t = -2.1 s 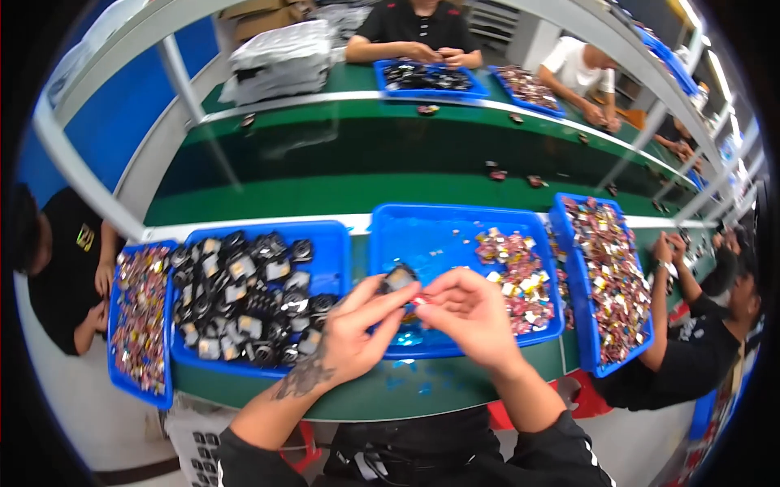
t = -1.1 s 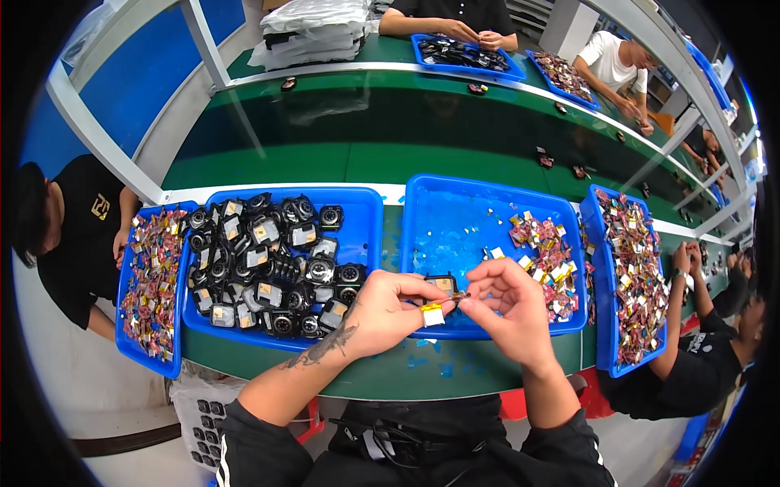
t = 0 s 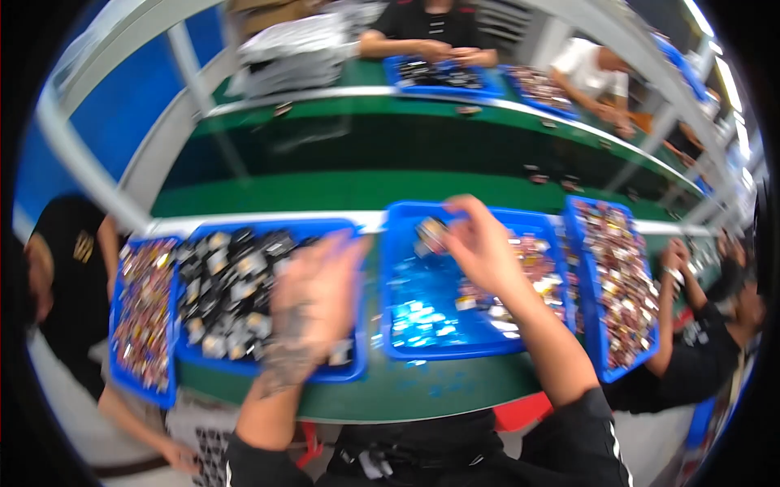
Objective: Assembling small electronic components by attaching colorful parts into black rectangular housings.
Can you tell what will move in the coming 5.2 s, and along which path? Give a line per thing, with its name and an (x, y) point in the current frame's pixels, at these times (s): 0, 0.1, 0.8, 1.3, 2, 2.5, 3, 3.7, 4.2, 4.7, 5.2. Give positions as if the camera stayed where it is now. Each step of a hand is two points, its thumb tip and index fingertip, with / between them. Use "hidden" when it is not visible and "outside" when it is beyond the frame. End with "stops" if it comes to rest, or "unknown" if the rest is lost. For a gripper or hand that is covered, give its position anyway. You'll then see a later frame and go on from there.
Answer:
black housing with red circuit board: (430, 235) (449, 180) (499, 178) stops
black rectangular housing: hidden hidden (284, 272) (397, 300) (403, 301) (401, 315) (374, 289) (402, 282) (406, 289) (415, 296) (410, 286)
red circuit board with battery: hidden hidden hidden hidden (442, 313) (429, 309) (398, 296) (417, 310) (403, 330) (416, 335) (423, 326)
left hand: (344, 279)/(350, 240) (274, 273)/(275, 248) (280, 274)/(274, 263) (377, 302)/(379, 271) (409, 335)/(407, 323) (405, 332)/(407, 323) (402, 303)/(406, 294) (390, 298)/(393, 268) (403, 307)/(411, 277) (404, 313)/(411, 281) (403, 314)/(423, 291)
right hand: (446, 239)/(449, 210) (440, 189)/(453, 166) (502, 205)/(505, 201) (506, 231)/(509, 225) (418, 321)/(415, 311) (422, 323)/(417, 324) (414, 298)/(410, 290) (410, 299)/(410, 285) (418, 298)/(421, 294) (418, 304)/(439, 302) (432, 314)/(432, 304)

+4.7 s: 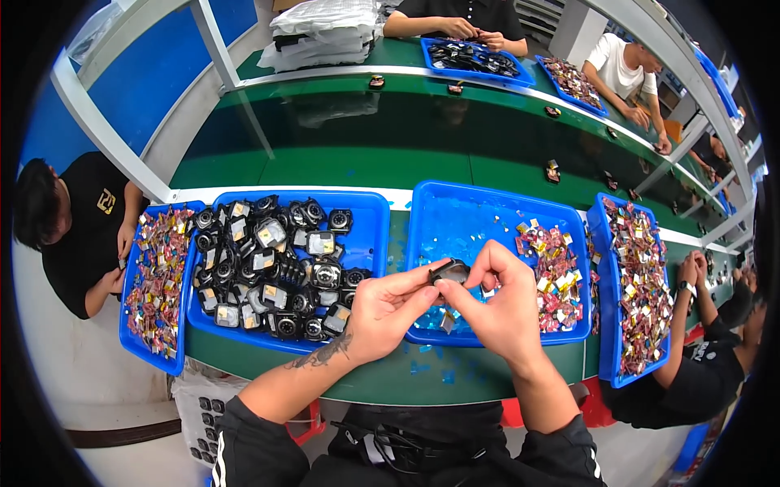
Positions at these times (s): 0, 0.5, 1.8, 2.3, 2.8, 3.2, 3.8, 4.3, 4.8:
black rectangular housing: (450, 274) (449, 262) (453, 278) (432, 239) (548, 170) stops
red circuit board with battery: (447, 314) (456, 305) (464, 284) (434, 248) (548, 170) stops
black rectangular housing: hidden hidden hidden hidden hidden (411, 241) (396, 245) (422, 269) (419, 272)
red circuit board with battery: hidden hidden hidden hidden hidden hidden (504, 252) (447, 288) (441, 284)
left hand: (433, 294)/(443, 262) (432, 294)/(456, 272) (444, 305)/(453, 281) (419, 276)/(412, 229) (330, 240)/(324, 224) (417, 241)/(420, 228) (410, 268)/(426, 257) (442, 306)/(441, 294) (438, 302)/(436, 293)
right hand: (449, 285)/(470, 285) (461, 297)/(462, 287) (466, 295)/(487, 271) (452, 250)/(457, 217) (497, 160)/(507, 143) (494, 269)/(499, 258) (514, 262)/(514, 246) (453, 290)/(449, 279) (447, 286)/(454, 282)

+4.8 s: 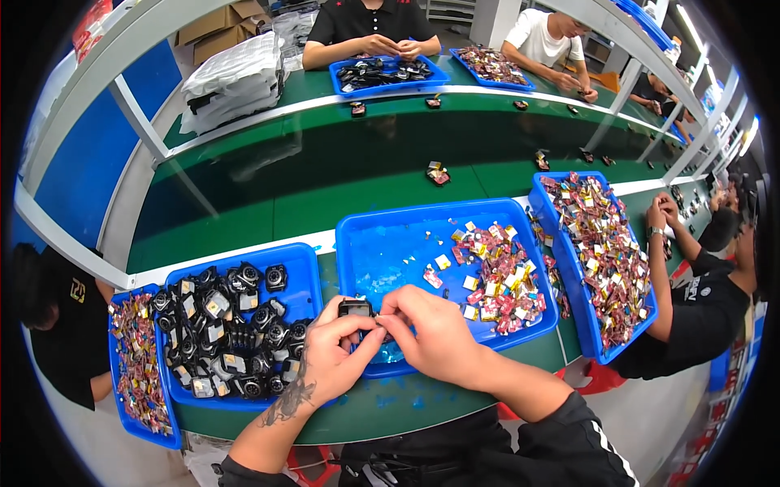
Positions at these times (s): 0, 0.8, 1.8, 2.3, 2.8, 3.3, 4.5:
black rectangular housing: (355, 312) (353, 314) (324, 294) (345, 317) (365, 326) (352, 324) (371, 326)
red circuit board with battery: (377, 320) (382, 321) (381, 336) (357, 351) (369, 360) (369, 354) (388, 335)
left hand: (382, 336)/(378, 328) (383, 337)/(384, 320) (339, 290)/(339, 264) (371, 321)/(378, 287) (376, 329)/(386, 297) (373, 336)/(391, 311) (393, 340)/(398, 323)
right hand: (384, 320)/(389, 314) (396, 316)/(398, 308) (412, 306)/(409, 294) (386, 316)/(381, 305) (396, 318)/(413, 317) (403, 331)/(406, 309) (404, 340)/(416, 312)

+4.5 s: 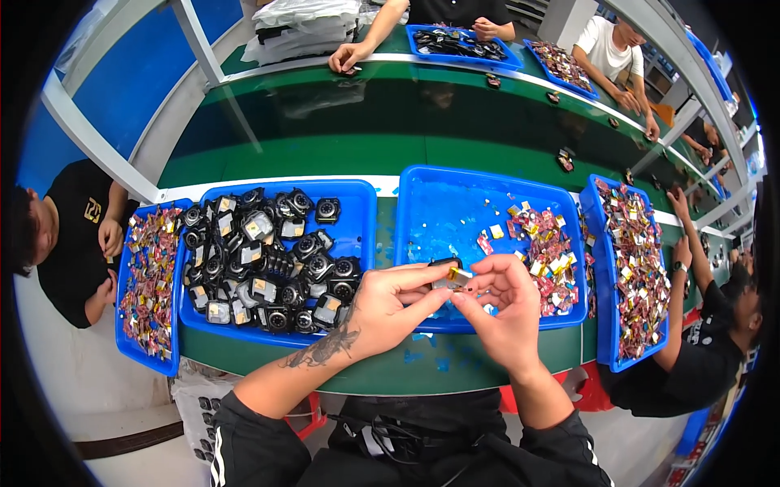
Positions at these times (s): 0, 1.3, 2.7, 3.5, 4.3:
black rectangular housing: (445, 267) (463, 139) (532, 144) stops
red circuit board with battery: (459, 279) (462, 139) (533, 147) stops
red circuit board with battery: hidden hidden (459, 283) (440, 285) (404, 300)
left hand: (441, 294)/(450, 279) (321, 238)/(324, 205) (439, 292)/(448, 269) (436, 277)/(440, 269) (421, 260)/(420, 249)
right hand: (453, 296)/(472, 271) (458, 147)/(477, 133) (474, 287)/(470, 278) (472, 275)/(475, 259) (434, 336)/(444, 308)

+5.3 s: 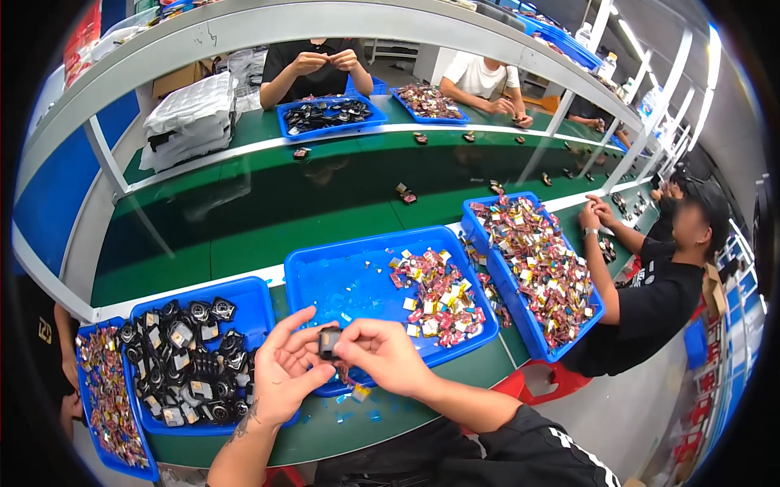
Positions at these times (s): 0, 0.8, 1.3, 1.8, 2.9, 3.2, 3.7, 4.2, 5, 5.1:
black rectangular housing: (330, 343) (329, 323) (336, 325) (335, 328) (327, 331) (330, 347) (341, 353) (337, 354) (339, 350) (342, 349)
red circuit board with battery: (350, 380) (338, 354) (345, 354) (340, 355) (362, 351) (356, 364) (362, 363) (350, 380) (350, 368) (352, 367)
left hand: (336, 363)/(320, 315) (324, 339)/(328, 314) (336, 347)/(334, 314) (331, 348)/(328, 316) (323, 351)/(336, 327) (333, 358)/(337, 346) (354, 367)/(352, 353) (345, 371)/(347, 359) (349, 366)/(348, 353) (351, 369)/(352, 347)
right hand: (335, 350)/(335, 352) (345, 344)/(336, 335) (340, 337)/(340, 328) (341, 338)/(341, 330) (352, 351)/(354, 344) (374, 359)/(366, 343) (375, 355)/(375, 349) (372, 355)/(369, 346) (357, 354)/(361, 342) (359, 357)/(366, 341)

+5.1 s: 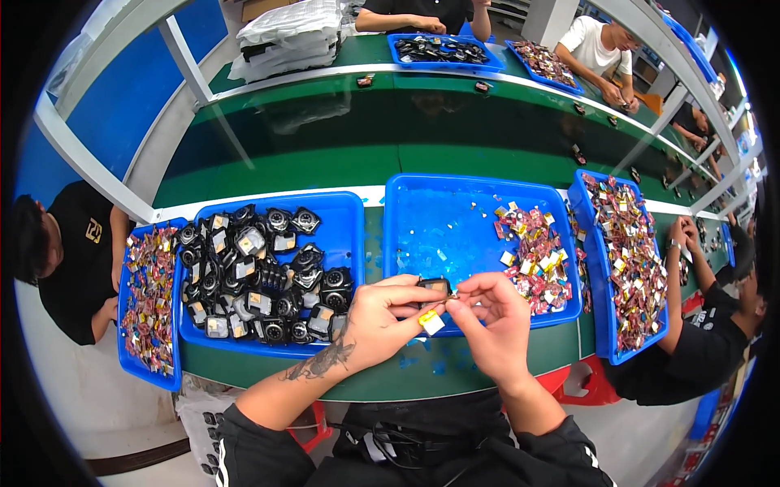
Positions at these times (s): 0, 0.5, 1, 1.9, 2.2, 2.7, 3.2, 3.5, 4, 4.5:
black rectangular housing: (433, 290) (443, 282) (377, 238) hidden hidden hidden hidden hidden hidden hidden
red circuit board with battery: (436, 312) (441, 302) (369, 229) hidden hidden hidden hidden hidden hidden hidden
black rectangular housing: hidden hidden hidden hidden hidden hidden (394, 249) (383, 248) (394, 255) (426, 272)
red circuit board with battery: hidden hidden hidden hidden hidden hidden hidden hidden (522, 268) (456, 296)
left hand: (434, 314)/(443, 290) (436, 314)/(447, 273) (374, 249)/(365, 211) outside outside (243, 250)/(234, 236) (398, 244)/(400, 231) (386, 240)/(383, 230) (394, 262)/(376, 227) (449, 310)/(457, 279)
right hand: (449, 303)/(461, 287) (454, 296)/(471, 287) (566, 411)/(559, 314) unknown

